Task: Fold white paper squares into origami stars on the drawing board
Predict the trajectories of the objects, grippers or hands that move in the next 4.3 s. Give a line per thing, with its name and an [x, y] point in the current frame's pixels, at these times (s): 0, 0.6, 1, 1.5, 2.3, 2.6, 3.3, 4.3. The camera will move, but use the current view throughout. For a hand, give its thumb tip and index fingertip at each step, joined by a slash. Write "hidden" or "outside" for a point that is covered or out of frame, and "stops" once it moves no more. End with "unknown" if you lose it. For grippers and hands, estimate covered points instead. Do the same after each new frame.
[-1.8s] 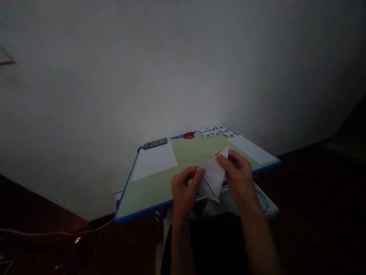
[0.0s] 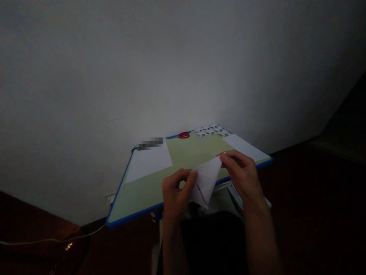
folded white paper: [206, 180] [203, 172] [205, 171] [209, 176] [204, 206] [204, 207] [206, 200] [209, 178]
left hand: [195, 173]/[197, 179] [194, 169]/[196, 173] [196, 170]/[198, 171] [198, 172]/[199, 173] [201, 192]/[198, 201] [200, 193]/[197, 202] [200, 189]/[200, 195] [198, 176]/[198, 177]
right hand: [220, 156]/[220, 158] [208, 153]/[209, 163] [209, 154]/[209, 161] [224, 151]/[216, 151] [236, 197]/[239, 192] [233, 199]/[235, 195] [230, 185]/[234, 182] [216, 167]/[217, 166]

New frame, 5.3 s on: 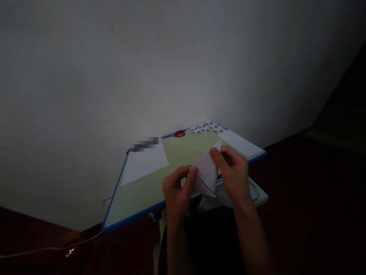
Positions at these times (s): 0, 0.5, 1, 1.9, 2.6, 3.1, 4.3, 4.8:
folded white paper: [206, 173] [207, 173] [207, 175] [211, 179] [199, 170] [198, 170] [195, 173] [205, 187]
left hand: [195, 170]/[197, 172] [201, 171]/[201, 171] [200, 169]/[202, 174] [204, 169]/[204, 175] [190, 164]/[191, 168] [188, 164]/[188, 167] [179, 171]/[174, 172] [199, 175]/[199, 175]
right hand: [211, 149]/[212, 159] [204, 156]/[211, 167] [207, 152]/[206, 163] [210, 150]/[219, 166] [202, 167]/[211, 176] [199, 166]/[207, 175] [209, 159]/[206, 153] [201, 172]/[198, 164]

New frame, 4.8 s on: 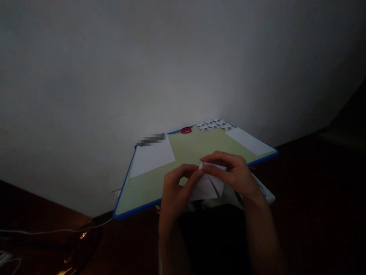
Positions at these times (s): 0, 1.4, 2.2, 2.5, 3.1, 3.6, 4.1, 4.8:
folded white paper: [207, 183] [208, 193] [184, 167] [176, 170] [179, 170] [177, 171] [180, 165] [179, 161]
left hand: [202, 172]/[201, 172] [202, 168]/[201, 170] [162, 165]/[164, 167] [153, 174]/[154, 176] [155, 173]/[157, 174] [156, 168]/[160, 169] [161, 166]/[172, 171] [163, 166]/[169, 168]
right hand: [203, 168]/[201, 161] [203, 170]/[198, 163] [195, 171]/[200, 139] [188, 165]/[186, 157] [190, 159]/[190, 166] [185, 166]/[185, 170] [190, 161]/[189, 165] [191, 160]/[190, 165]

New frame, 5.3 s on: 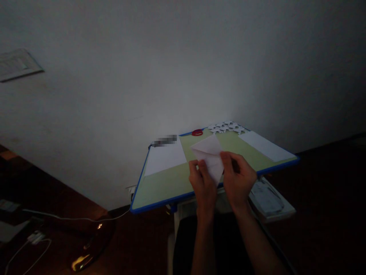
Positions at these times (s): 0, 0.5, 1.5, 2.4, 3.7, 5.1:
folded white paper: [210, 157] [211, 153] [202, 162] [206, 156] [204, 173] [204, 172]
left hand: [200, 160]/[205, 168] [209, 160]/[197, 151] [185, 159]/[188, 163] [209, 162]/[207, 163] [205, 172]/[210, 168] [203, 167]/[203, 163]
right hand: [223, 155]/[220, 158] [221, 153]/[223, 145] [216, 172]/[216, 148] [213, 164]/[213, 153] [214, 168]/[213, 171] [212, 169]/[209, 164]

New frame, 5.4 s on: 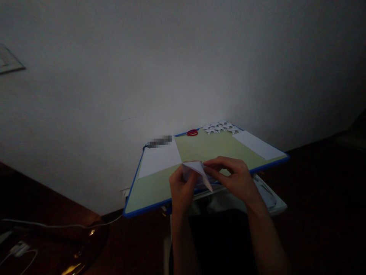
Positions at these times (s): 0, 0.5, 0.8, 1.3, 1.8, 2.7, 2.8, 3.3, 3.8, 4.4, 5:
folded white paper: [200, 174] [198, 172] [199, 171] [202, 173] [197, 173] [199, 174] [198, 172] [199, 167] [204, 164] [202, 168] [211, 177]
left hand: [199, 168]/[199, 166] [193, 164]/[193, 164] [197, 171]/[195, 163] [199, 172]/[197, 160] [196, 171]/[191, 161] [198, 166]/[184, 162] [197, 166]/[183, 162] [199, 167]/[189, 157] [197, 167]/[195, 158] [197, 166]/[195, 157] [199, 168]/[201, 170]
right hand: [205, 170]/[204, 167] [203, 175]/[196, 163] [206, 170]/[202, 164] [211, 171]/[201, 161] [209, 171]/[203, 165] [214, 191]/[204, 164] [213, 197]/[203, 164] [208, 166]/[205, 160] [213, 162]/[208, 154] [211, 165]/[203, 156] [208, 171]/[202, 165]

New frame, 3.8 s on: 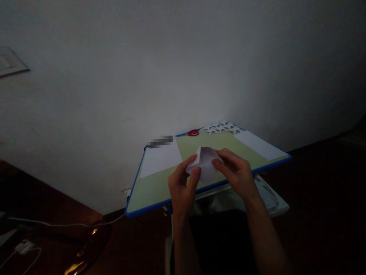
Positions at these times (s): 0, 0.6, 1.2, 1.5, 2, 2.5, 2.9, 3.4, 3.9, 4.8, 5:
folded white paper: [205, 164] [203, 168] [212, 177] [213, 180] [211, 172] [215, 165] [206, 169] [206, 167] [209, 174] [206, 176] [206, 176]
left hand: [198, 167]/[196, 158] [197, 166]/[196, 157] [200, 168]/[201, 170] [201, 172]/[203, 174] [200, 168]/[203, 167] [217, 180]/[213, 164] [206, 172]/[206, 165] [201, 169]/[203, 162] [206, 171]/[207, 170] [200, 168]/[198, 172] [200, 169]/[197, 166]
right hand: [213, 162]/[209, 154] [212, 165]/[204, 156] [209, 171]/[203, 165] [213, 172]/[203, 167] [213, 167]/[206, 159] [220, 159]/[212, 150] [216, 162]/[204, 155] [209, 164]/[205, 157] [209, 168]/[208, 166] [208, 171]/[203, 168] [209, 171]/[205, 166]

